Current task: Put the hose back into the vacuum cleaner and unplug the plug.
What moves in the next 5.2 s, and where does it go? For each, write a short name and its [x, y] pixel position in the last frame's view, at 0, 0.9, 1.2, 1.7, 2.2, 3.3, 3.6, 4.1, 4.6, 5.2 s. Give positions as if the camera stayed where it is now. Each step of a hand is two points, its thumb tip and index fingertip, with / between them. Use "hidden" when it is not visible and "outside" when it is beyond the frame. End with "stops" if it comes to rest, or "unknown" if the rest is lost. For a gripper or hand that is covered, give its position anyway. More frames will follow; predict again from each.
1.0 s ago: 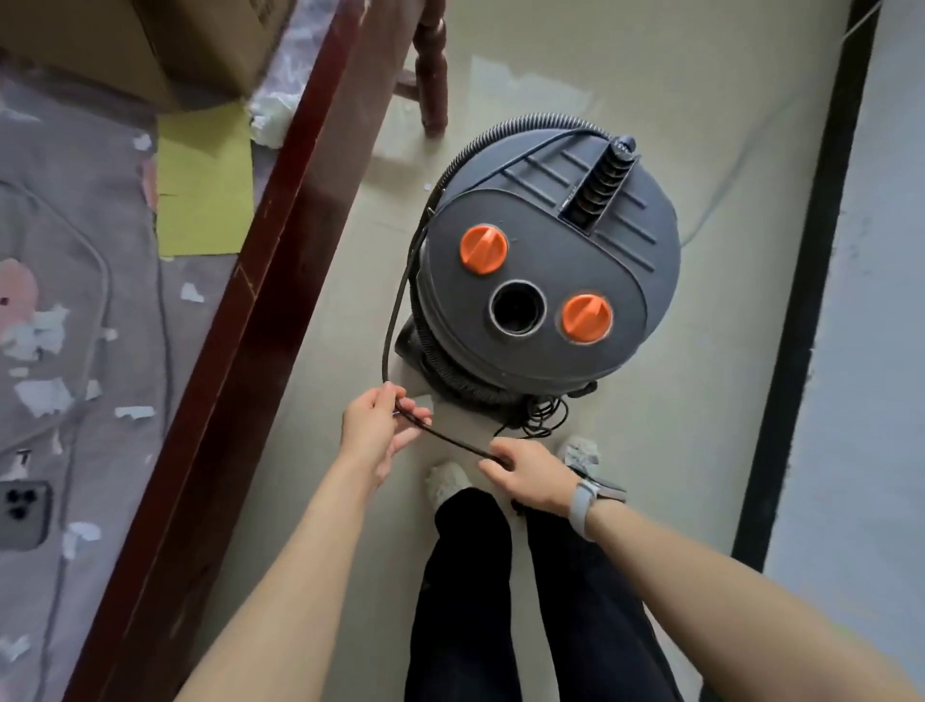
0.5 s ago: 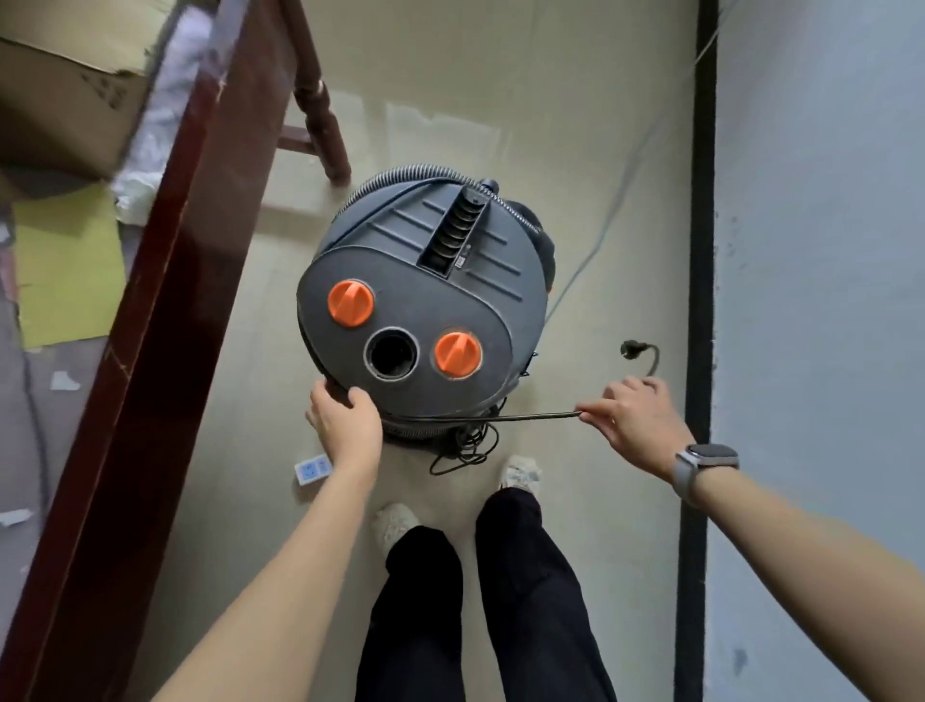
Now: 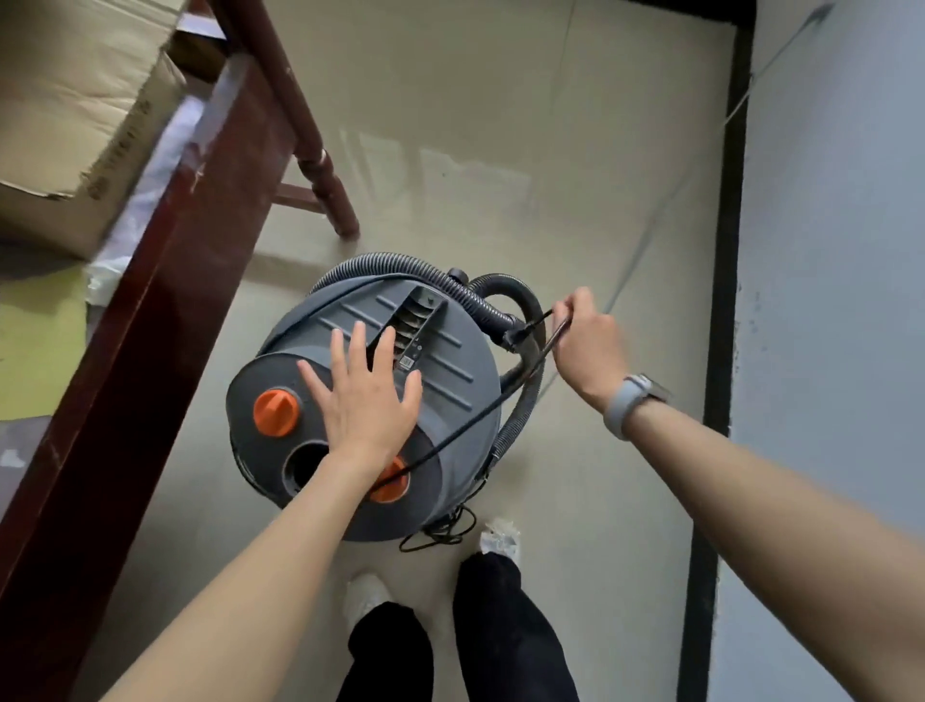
gray canister vacuum cleaner: [370, 402] [370, 402] [370, 402] [370, 402] [370, 402] [370, 402] [370, 402] [373, 399] [390, 375] [489, 224]
black power cord with plug: [506, 394] [507, 428] [476, 420] [493, 402] [514, 414] [505, 382] [448, 368] [444, 384] stops
left hand: [412, 369]/[386, 324] [405, 521]/[359, 463] [411, 531]/[368, 452] [387, 381]/[351, 324] [424, 361]/[437, 335] [382, 381]/[362, 334] [376, 368]/[360, 329] [379, 446]/[326, 388] [384, 393]/[353, 345] [481, 196]/[471, 140]
right hand: [557, 300]/[560, 305] [511, 417]/[498, 416] [485, 410]/[481, 409] [504, 394]/[489, 374] [528, 418]/[508, 414] [504, 376]/[485, 347] [438, 366]/[429, 350] [409, 379]/[376, 336] [409, 338]/[388, 311] [534, 199]/[518, 159]

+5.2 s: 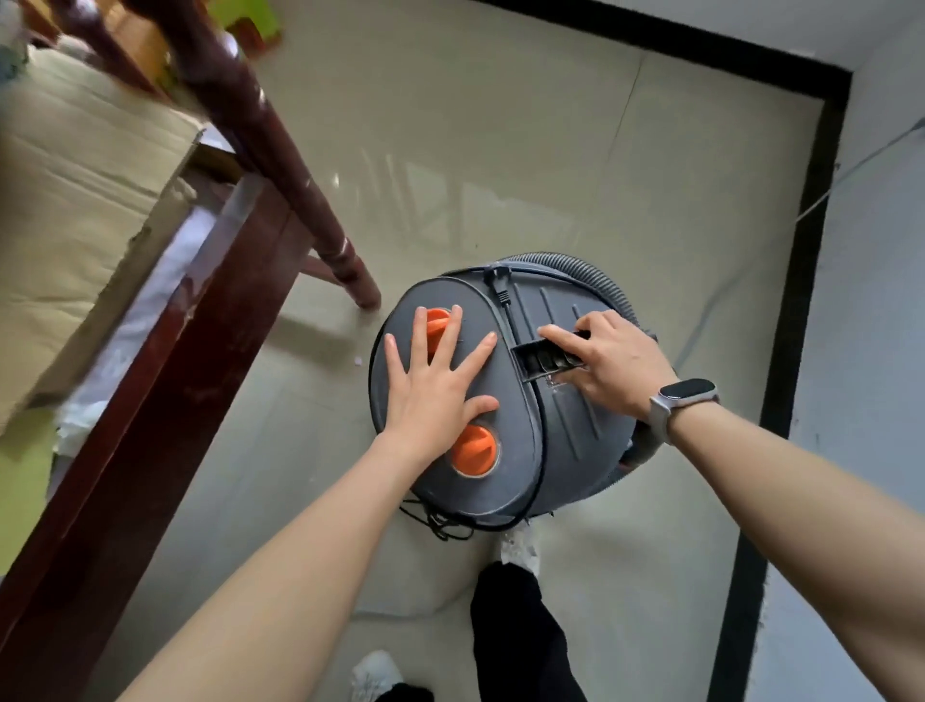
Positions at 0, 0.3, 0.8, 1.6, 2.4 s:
gray canister vacuum cleaner: [506, 391] [558, 307] [544, 210] [489, 17] outside
left hand: [496, 393]/[492, 324] [575, 346]/[539, 293] [544, 235]/[533, 167] [451, 7]/outside outside
right hand: [560, 387]/[546, 337] [602, 281]/[599, 233] [583, 184]/[589, 148] outside outside

